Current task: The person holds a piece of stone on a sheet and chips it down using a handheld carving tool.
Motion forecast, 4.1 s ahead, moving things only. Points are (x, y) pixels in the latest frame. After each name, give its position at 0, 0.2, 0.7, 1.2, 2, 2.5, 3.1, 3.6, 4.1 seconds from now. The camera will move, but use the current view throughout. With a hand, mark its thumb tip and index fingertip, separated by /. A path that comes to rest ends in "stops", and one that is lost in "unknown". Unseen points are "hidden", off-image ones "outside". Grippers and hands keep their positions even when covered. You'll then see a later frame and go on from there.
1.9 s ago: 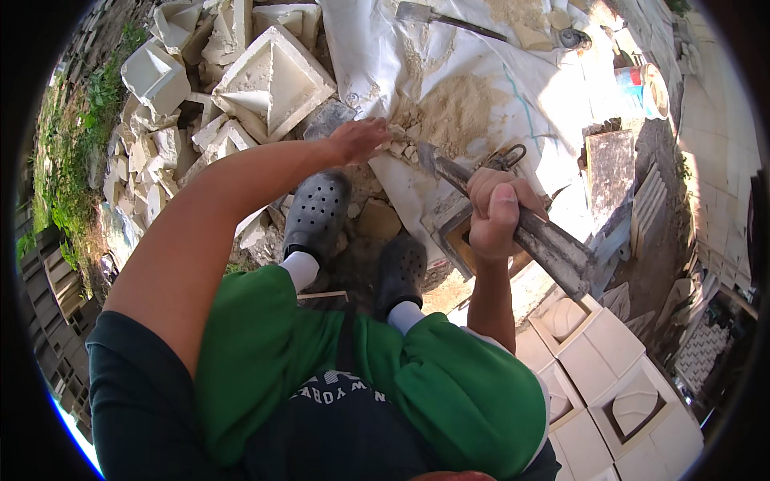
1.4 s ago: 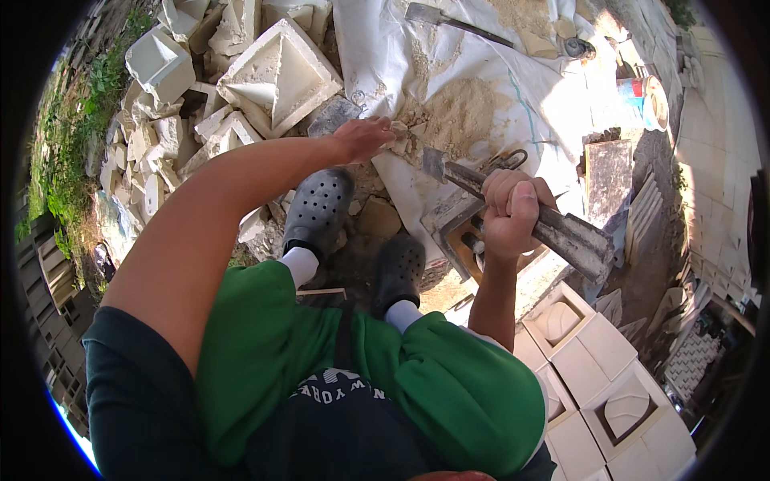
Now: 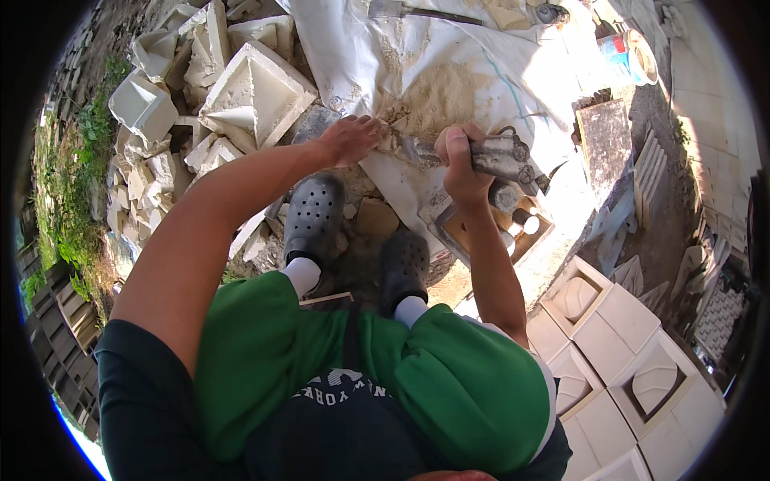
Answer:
long-handled metal chipping hammer: (469, 154) (502, 167) (492, 188) (502, 207) (510, 195) (471, 176) (464, 144) (443, 137) (445, 149)
small pale stone chunk: (384, 129) (377, 129) (372, 140) stops
left hand: (367, 153)/(380, 134) (363, 154)/(379, 135) (378, 131)/(385, 122) (390, 149)/(389, 148) (388, 144)/(399, 134) (367, 151)/(384, 122) (363, 148)/(381, 123) (368, 137)/(383, 127) (369, 140)/(381, 128)
right hand: (447, 133)/(444, 150) (481, 131)/(481, 159) (487, 159)/(483, 180) (500, 186)/(496, 207) (511, 171)/(510, 194) (458, 153)/(457, 173) (456, 117)/(462, 145) (433, 114)/(439, 136) (432, 127)/(434, 145)

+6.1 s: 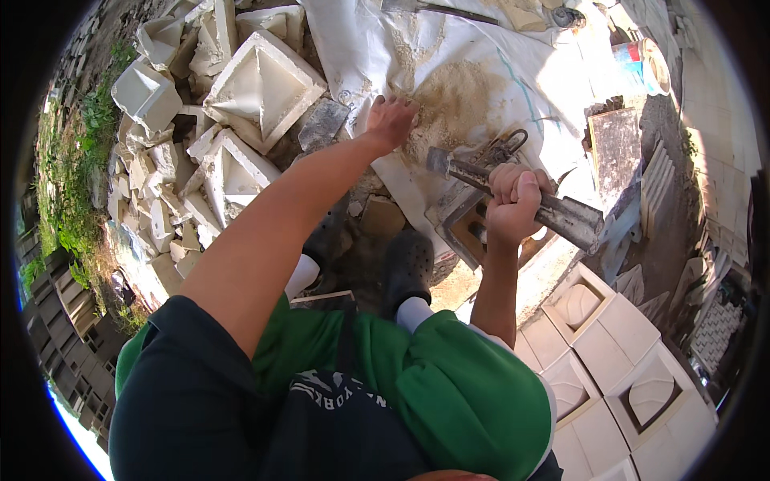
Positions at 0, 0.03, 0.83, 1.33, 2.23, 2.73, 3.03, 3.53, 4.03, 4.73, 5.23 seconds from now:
long-handled metal chipping hammer: (515, 195) (516, 195) (506, 196) (499, 197) (564, 190) (546, 211) (481, 148) (453, 156) (448, 161) (477, 159) (479, 168)
small pale stone chunk: hidden hidden hidden (407, 155) (390, 149) (377, 144) (377, 144) (378, 144) (374, 136) hidden hidden
left hand: (412, 127)/(413, 114) (410, 126)/(412, 113) (413, 135)/(421, 124) (399, 163)/(406, 152) (391, 143)/(395, 130) (313, 80)/(322, 68) (359, 110)/(362, 93) (374, 160)/(382, 143) (365, 152)/(384, 141) stops

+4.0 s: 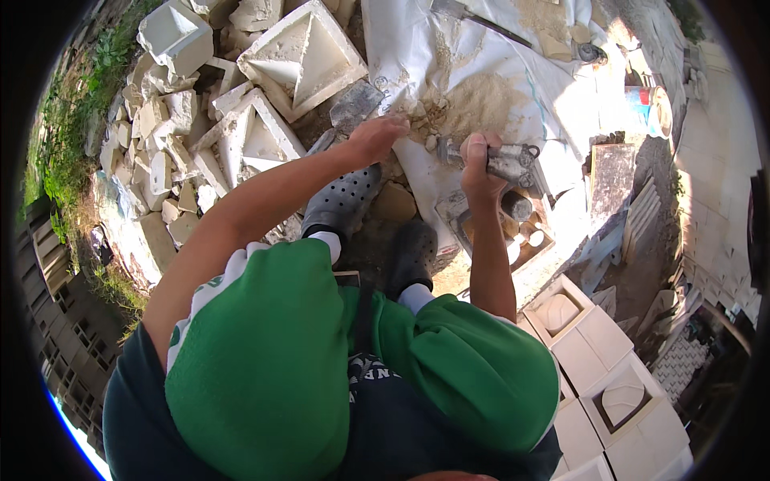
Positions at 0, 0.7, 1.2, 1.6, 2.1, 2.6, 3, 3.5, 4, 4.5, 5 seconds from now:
long-handled metal chipping hammer: (484, 156) (513, 159) (514, 167) (516, 161) (539, 164) (554, 168) (553, 159) (520, 121) (503, 108) (644, 146) (512, 132)
left hand: (389, 135)/(409, 128) (388, 134)/(409, 130) (388, 135)/(412, 130) (389, 135)/(411, 129) (393, 136)/(409, 129) (393, 137)/(410, 130) (393, 140)/(412, 131) (394, 140)/(410, 132) (408, 122)/(412, 114) (419, 139)/(434, 113) (410, 150)/(424, 96)
right hand: (482, 134)/(479, 149) (507, 136)/(508, 157) (512, 142)/(512, 164) (511, 138)/(510, 156) (536, 135)/(533, 159) (561, 141)/(554, 170) (561, 131)/(560, 160) (525, 89)/(529, 112) (500, 84)/(500, 101) (703, 147)/(688, 174) (528, 105)/(522, 124)

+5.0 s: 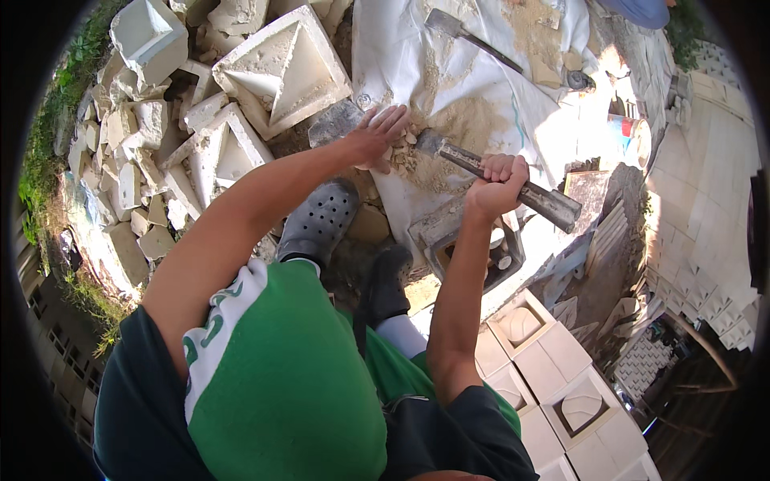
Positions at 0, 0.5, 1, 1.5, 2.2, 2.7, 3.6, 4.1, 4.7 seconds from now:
long-handled metal chipping hammer: (498, 178) (495, 179) (489, 177) (556, 192) (487, 174) (498, 185) (542, 217) (545, 226) (523, 217)
left hand: (386, 170)/(407, 116) (385, 169)/(410, 114) (383, 168)/(410, 114) (381, 168)/(406, 112) (379, 169)/(406, 114) (396, 169)/(411, 117) (394, 171)/(412, 116) (377, 172)/(413, 116) (362, 156)/(414, 121)
right hand: (519, 153)/(509, 171) (503, 156)/(499, 180) (501, 156)/(491, 175) (545, 150)/(540, 180) (482, 141)/(472, 159) (492, 161)/(488, 182) (540, 183)/(532, 209) (545, 192)/(536, 217) (531, 191)/(524, 215)

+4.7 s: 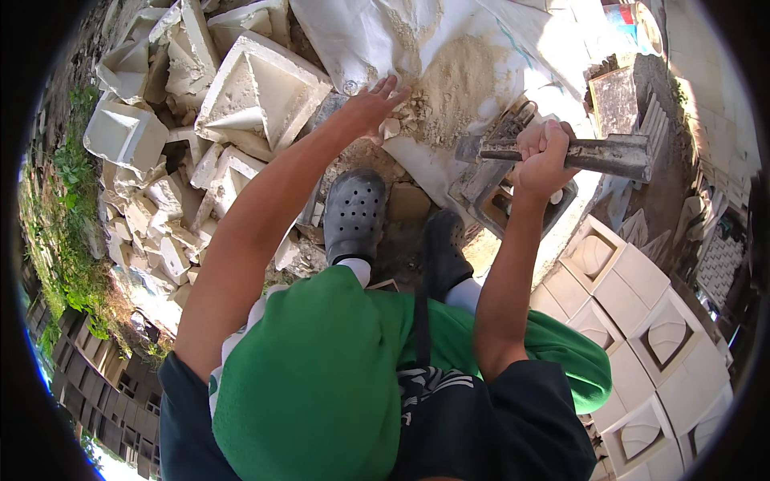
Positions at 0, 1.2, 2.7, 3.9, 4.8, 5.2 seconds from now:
long-handled metal chipping hammer: (550, 153) (500, 129) (485, 122) (503, 123) (497, 123) (532, 122)
right hand: (549, 121)/(550, 150) (491, 102)/(485, 120) (475, 101)/(479, 125) (498, 101)/(501, 122) (476, 101)/(476, 115) (539, 77)/(538, 102)

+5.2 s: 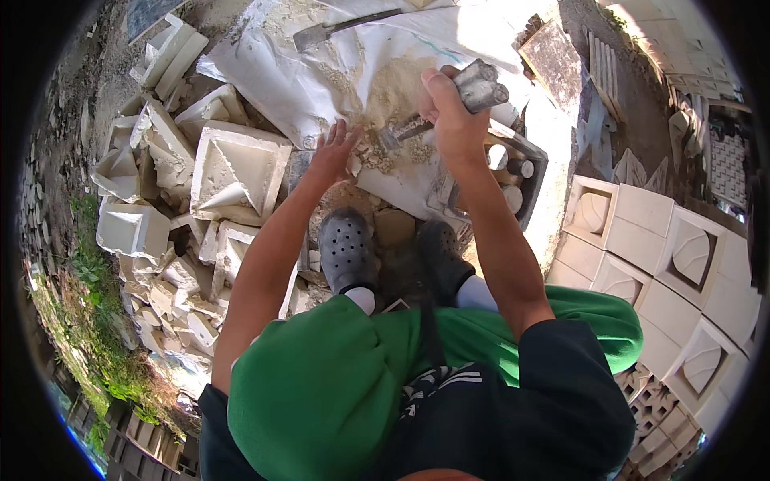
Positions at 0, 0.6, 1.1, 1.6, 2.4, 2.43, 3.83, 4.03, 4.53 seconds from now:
long-handled metal chipping hammer: (443, 112) (473, 119) (466, 139) (465, 146) (506, 200) (507, 201) (497, 213) stops
right hand: (433, 71)/(440, 92) (467, 71)/(482, 113) (469, 104)/(480, 134) (465, 110)/(475, 144) (548, 189)/(541, 213) (547, 192)/(540, 215) (529, 201)/(521, 224) stops

